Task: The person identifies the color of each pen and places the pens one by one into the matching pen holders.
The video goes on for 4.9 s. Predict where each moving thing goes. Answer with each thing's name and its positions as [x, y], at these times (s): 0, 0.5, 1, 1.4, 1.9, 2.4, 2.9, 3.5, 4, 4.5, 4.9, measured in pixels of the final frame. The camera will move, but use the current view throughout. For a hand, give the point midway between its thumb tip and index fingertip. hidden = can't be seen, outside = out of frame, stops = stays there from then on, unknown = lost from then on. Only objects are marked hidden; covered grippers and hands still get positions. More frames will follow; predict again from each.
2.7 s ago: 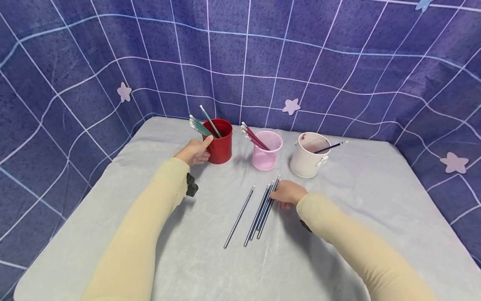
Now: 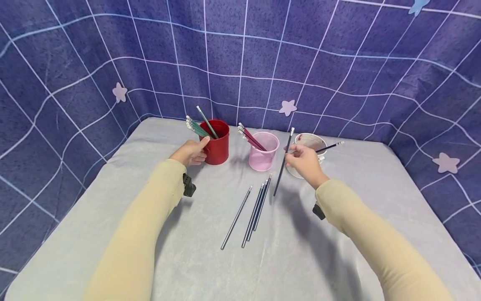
dark blue pencil with white eraser: [283, 162] [289, 150] [293, 135] [305, 124] [343, 120] [361, 130] [340, 142] [329, 147] [326, 148] [323, 147] [326, 144]
right hand: [281, 154] [286, 142] [289, 129] [302, 121] [344, 116] [361, 128] [344, 140] [327, 146] [324, 149] [322, 153] [320, 158]

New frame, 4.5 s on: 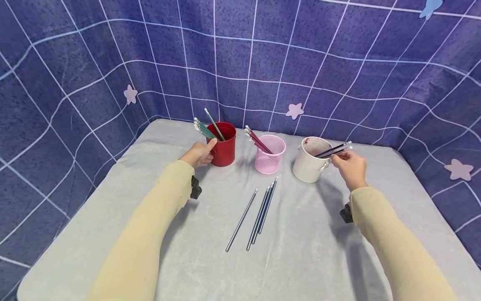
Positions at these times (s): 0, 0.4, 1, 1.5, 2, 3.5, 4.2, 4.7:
dark blue pencil with white eraser: [268, 205] [268, 205] [268, 205] [268, 205] [269, 206] [286, 200] [305, 161] [323, 128]
right hand: [329, 157] [327, 162] [297, 177] [275, 192] [270, 197] [278, 192] [302, 156] [320, 128]

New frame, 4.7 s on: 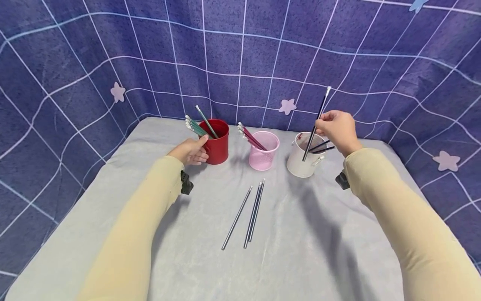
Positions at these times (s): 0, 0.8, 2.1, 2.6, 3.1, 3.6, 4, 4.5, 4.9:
dark blue pencil with white eraser: [316, 124] [331, 109] [310, 136] stops
right hand: [313, 124] [327, 111] [306, 143] [303, 145] [303, 145] [286, 155] [270, 186] [257, 201] [255, 203]

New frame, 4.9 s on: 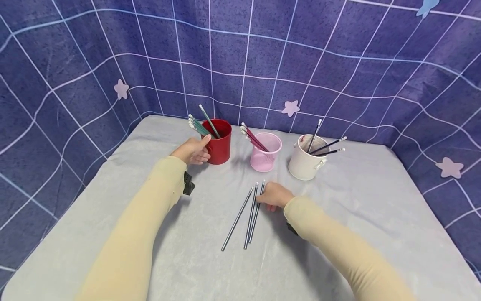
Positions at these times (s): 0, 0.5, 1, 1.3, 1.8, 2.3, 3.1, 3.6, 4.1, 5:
dark blue pencil with white eraser: [257, 212] [258, 211] [258, 211] [260, 212] [278, 185] [308, 144] [354, 123] [359, 128] [348, 137] [334, 149]
right hand: [257, 204] [256, 202] [256, 201] [257, 202] [272, 178] [303, 145] [347, 123] [356, 126] [346, 136] [334, 144]

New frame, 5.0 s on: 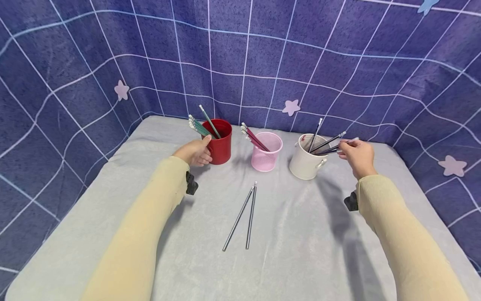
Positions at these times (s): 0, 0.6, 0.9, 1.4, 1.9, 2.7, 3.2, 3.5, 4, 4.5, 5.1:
dark blue pencil with white eraser: [252, 215] [252, 215] [252, 215] [252, 215] [252, 215] [252, 215] [251, 215] [253, 215] [259, 206] [269, 183] [273, 152]
right hand: [335, 143] [345, 142] [341, 153] [316, 172] [267, 199] [253, 205] [251, 206] [252, 207] [253, 199] [262, 176] [268, 149]

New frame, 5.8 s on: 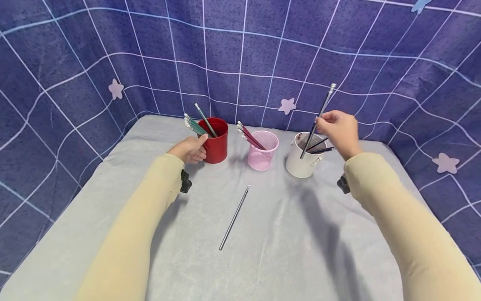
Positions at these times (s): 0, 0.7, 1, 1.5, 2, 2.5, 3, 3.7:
dark blue pencil with white eraser: [318, 121] [375, 125] [379, 127] [356, 135] [341, 139] [340, 140] [338, 142] [327, 146]
right hand: [313, 120] [369, 124] [374, 128] [352, 134] [337, 140] [335, 140] stops

